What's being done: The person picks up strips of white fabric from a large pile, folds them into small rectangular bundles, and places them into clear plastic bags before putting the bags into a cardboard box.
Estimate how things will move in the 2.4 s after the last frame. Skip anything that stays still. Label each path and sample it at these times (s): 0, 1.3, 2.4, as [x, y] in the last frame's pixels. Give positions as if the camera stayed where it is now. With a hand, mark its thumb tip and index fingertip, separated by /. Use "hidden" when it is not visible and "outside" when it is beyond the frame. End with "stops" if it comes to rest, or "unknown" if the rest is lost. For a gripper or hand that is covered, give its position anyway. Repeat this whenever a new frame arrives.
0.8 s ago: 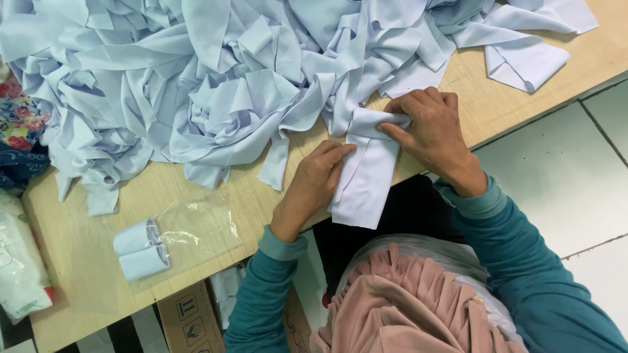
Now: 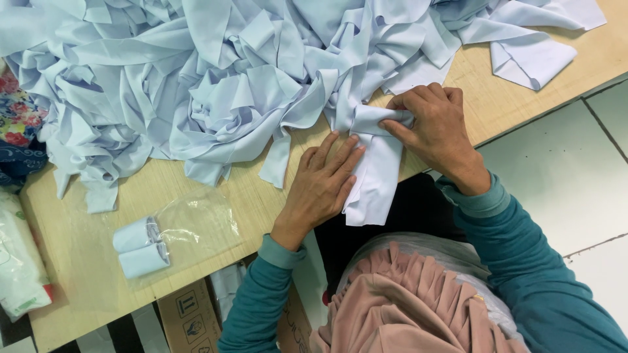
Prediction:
left hand: [356, 176]/[366, 147] [385, 170]/[397, 164] [370, 198]/[357, 181]
right hand: [385, 123]/[395, 108] [400, 130]/[387, 131] [413, 149]/[388, 139]

